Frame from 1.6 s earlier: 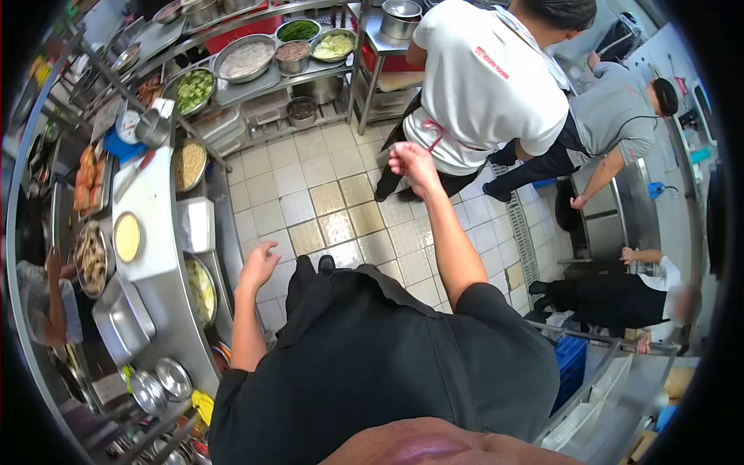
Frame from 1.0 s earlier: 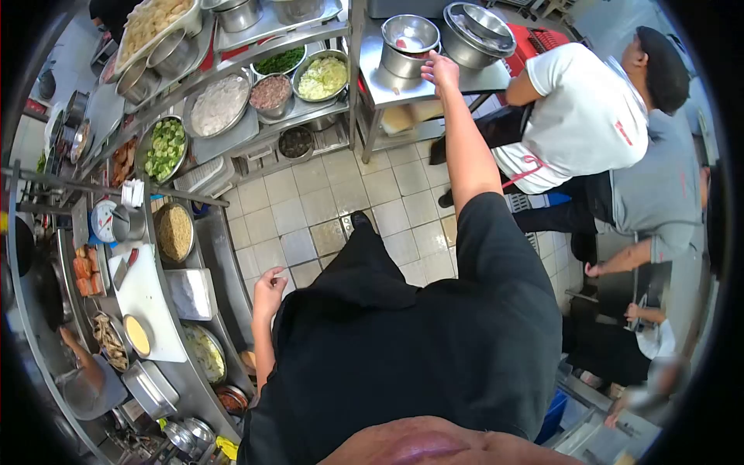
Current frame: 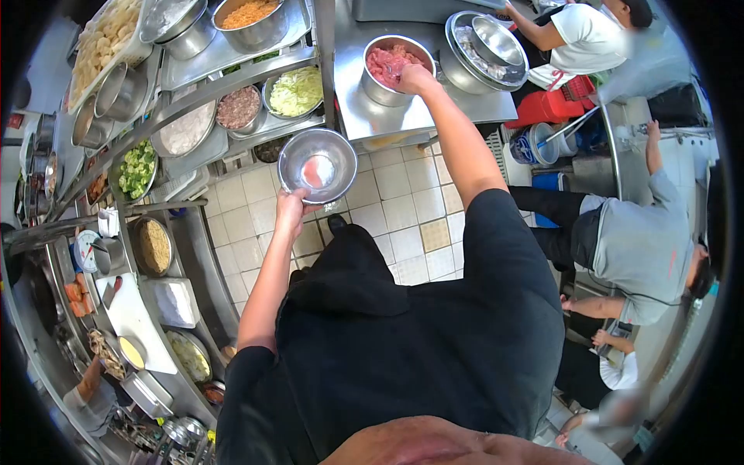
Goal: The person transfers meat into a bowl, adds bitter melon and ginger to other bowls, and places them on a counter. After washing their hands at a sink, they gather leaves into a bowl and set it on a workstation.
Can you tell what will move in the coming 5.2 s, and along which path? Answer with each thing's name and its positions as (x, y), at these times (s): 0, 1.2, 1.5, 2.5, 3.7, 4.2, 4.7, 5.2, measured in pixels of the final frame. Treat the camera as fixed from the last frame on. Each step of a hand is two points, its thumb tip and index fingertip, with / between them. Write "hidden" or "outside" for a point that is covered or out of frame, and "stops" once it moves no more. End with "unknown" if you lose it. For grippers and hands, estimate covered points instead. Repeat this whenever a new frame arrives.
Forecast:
steel mixing bowl: (317, 166) (371, 118) (388, 107) (337, 128) (288, 136) (282, 128) (123, 205) (65, 266)
handful of raw red meat slices: (403, 74) (422, 53) (395, 89) (316, 136) (253, 150) (271, 136) (120, 210) (67, 266)
left hand: (306, 190)/(309, 180) (356, 135)/(359, 134) (368, 124)/(372, 121) (310, 151)/(317, 139) (256, 159)/(264, 145) (249, 150)/(255, 138) (114, 237)/(113, 229) (70, 282)/(72, 275)
right hand: (399, 83)/(407, 77) (426, 43)/(427, 37) (405, 82)/(402, 77) (331, 113)/(327, 111) (277, 111)/(274, 104) (402, 57)/(401, 51) (386, 66)/(393, 59) (387, 51)/(393, 50)

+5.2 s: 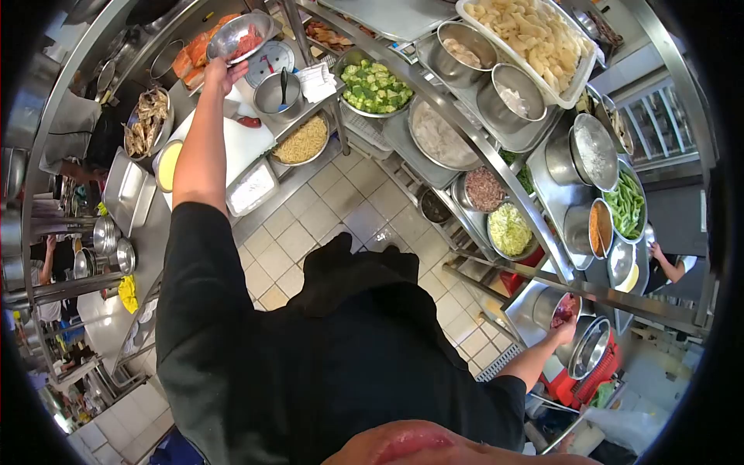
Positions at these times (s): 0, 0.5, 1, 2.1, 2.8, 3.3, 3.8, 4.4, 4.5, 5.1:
steel mixing bowl: (241, 37) (239, 38) (238, 39) (301, 94) (387, 184) (333, 226) (231, 271) (224, 269) (227, 263) (247, 236)
handful of raw red meat slices: (246, 44) (247, 41) (245, 46) (311, 108) (392, 196) (334, 233) (235, 274) (230, 270) (232, 265) (249, 248)
left hand: (227, 56)/(236, 54) (225, 46)/(232, 53) (222, 47)/(225, 54) (283, 116)/(285, 116) (373, 196)/(375, 181) (316, 239)/(315, 232) (230, 288)/(228, 285) (225, 283)/(224, 280) (228, 279)/(226, 276) (243, 251)/(242, 251)
right hand: (576, 310)/(576, 310) (576, 330)/(573, 323) (567, 316)/(567, 313) (571, 308)/(570, 307) (580, 320)/(582, 314) (340, 233)/(337, 221) (242, 199)/(242, 190) (239, 177)/(243, 172) (246, 172)/(250, 171) (246, 252)/(242, 248)

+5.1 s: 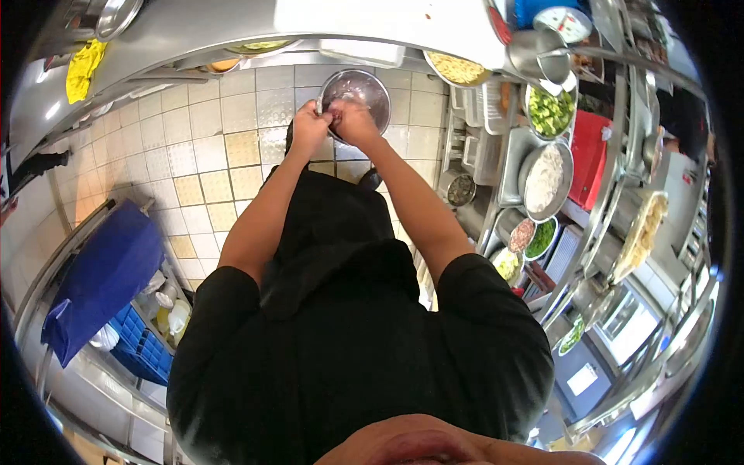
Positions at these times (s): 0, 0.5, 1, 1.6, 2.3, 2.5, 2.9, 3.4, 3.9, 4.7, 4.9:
steel mixing bowl: (355, 105) (396, 120) (329, 102) (318, 95) (280, 89) (235, 46) (228, 8) (229, 0) outside stops
handful of raw red meat slices: (338, 116) (380, 122) (320, 104) (311, 96) (265, 106) (222, 54) (221, 27) (220, 16) (230, 2) stops
left hand: (328, 115)/(326, 113) (368, 129)/(371, 124) (308, 118)/(307, 113) (295, 113)/(292, 112) (247, 117)/(241, 119) (202, 82)/(200, 82) (190, 35)/(187, 49) (191, 35)/(189, 44) (123, 8)/(134, 7) outside outside
right hand: (333, 121)/(329, 109) (378, 128)/(377, 115) (345, 56)/(347, 51) (328, 76)/(332, 73) (249, 115)/(249, 104) (225, 60)/(209, 51) (194, 38)/(203, 28) (210, 15)/(209, 7) outside (509, 178)/(517, 160) (542, 284)/(546, 280)

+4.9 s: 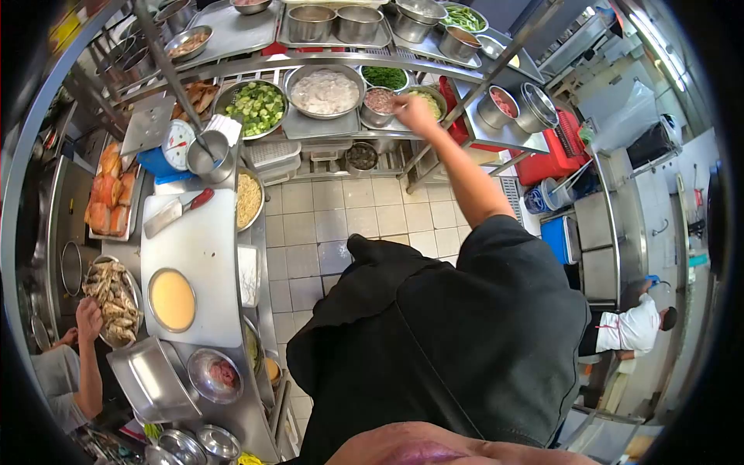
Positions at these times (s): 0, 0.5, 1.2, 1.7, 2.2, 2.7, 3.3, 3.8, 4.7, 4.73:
steel mixing bowl: (181, 449) (167, 375) (198, 159) (427, 13) (462, 18) (442, 20) (441, 24) (439, 25) (346, 110) (341, 119)
handful of green bitter melon slices: hidden hidden (467, 15) outside (459, 20) (439, 21) (438, 25) (436, 27) (346, 117) (341, 126)
small handful of green bitter melon slices: hidden hidden hidden hidden hidden (464, 14) (470, 5) outside (344, 108) (338, 117)
left hand: (185, 426)/(185, 430) (212, 377)/(208, 382) (216, 150)/(200, 153) (406, 12)/(401, 8) (440, 24)/(434, 21) (419, 26)/(412, 23) (418, 30)/(411, 28) (416, 34)/(410, 32) (333, 135)/(327, 138) (330, 144)/(324, 147)
right hand: (396, 109)/(392, 103) (471, 18)/(481, 15) (459, 22)/(461, 14) outside (461, 9)/(457, 8) (459, 14)/(456, 12) (466, 3)/outside (456, 1)/outside (362, 103)/(357, 104) (358, 105)/(353, 106)

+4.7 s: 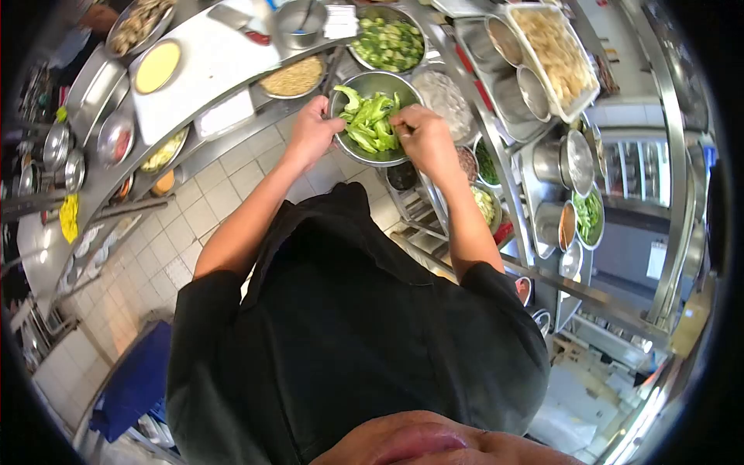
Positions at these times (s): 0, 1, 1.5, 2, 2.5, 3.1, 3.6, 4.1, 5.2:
steel mixing bowl: (115, 139) (115, 139) (117, 137) (84, 190) (49, 254) (37, 270) (37, 270) (41, 274) (41, 311)
steel mixing bowl: (377, 119) (154, 234) (114, 294) (84, 325) (43, 277) (30, 254) (26, 253) (26, 253) hidden
handful of raw red meat slices: (122, 143) (122, 143) (127, 139) (94, 192) (56, 254) (42, 271) (41, 271) (46, 275) (45, 313)
handful of green bitter melon slices: (369, 122) (160, 234) (120, 290) (89, 324) (46, 276) (33, 253) (29, 251) (29, 251) hidden
small handful of green bitter melon slices: (378, 114) (158, 229) (116, 288) (85, 322) (44, 276) (31, 253) (28, 251) (28, 251) hidden
left hand: (345, 121)/(338, 117) (156, 252)/(152, 252) (125, 308)/(123, 306) (94, 333)/(94, 335) (45, 291)/(47, 289) (33, 270)/(35, 266) (49, 331)/(51, 327) (43, 326)/(45, 322) (46, 333)/(48, 331)
right hand: (404, 129)/(399, 123) (372, 105)/(374, 96) (129, 135)/(132, 139) (88, 187)/(90, 185) (49, 258)/(51, 253) (34, 273)/(36, 271) (39, 279)/(40, 277) (42, 283)/(43, 281) (38, 316)/(39, 315)

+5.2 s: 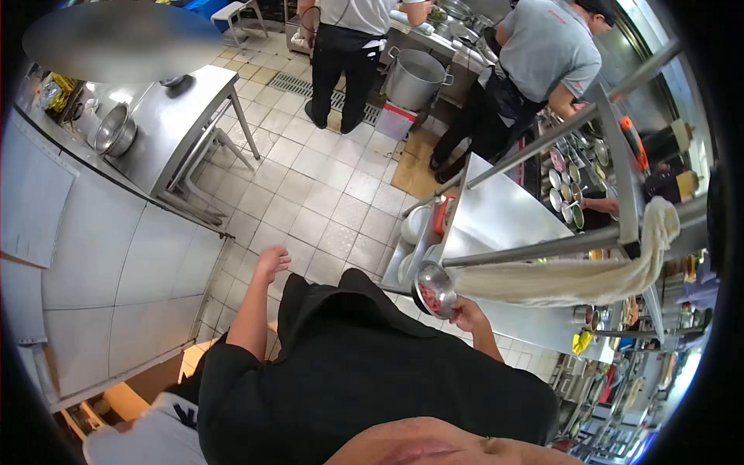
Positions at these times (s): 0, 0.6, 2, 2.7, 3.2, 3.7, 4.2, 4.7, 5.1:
steel mixing bowl: (435, 289) (322, 145) (215, 78) (212, 85) stops
handful of raw red meat slices: (430, 299) (320, 155) (215, 84) (212, 91) stops
left hand: (285, 249)/(286, 249) (218, 184)/(221, 184) (121, 127)/(120, 126) (122, 131)/(121, 133) (147, 114)/(148, 115) (186, 175)/(186, 179) (177, 102)/(175, 105) (185, 120)/(182, 126) (184, 120)/(182, 124)
right hand: (454, 304)/(450, 302) (339, 155)/(338, 155) (225, 75)/(226, 74) (222, 80)/(223, 80) (219, 82)/(221, 84) (267, 98)/(269, 106) (314, 141)/(320, 145) (322, 160)/(324, 166) (305, 120)/(311, 122)

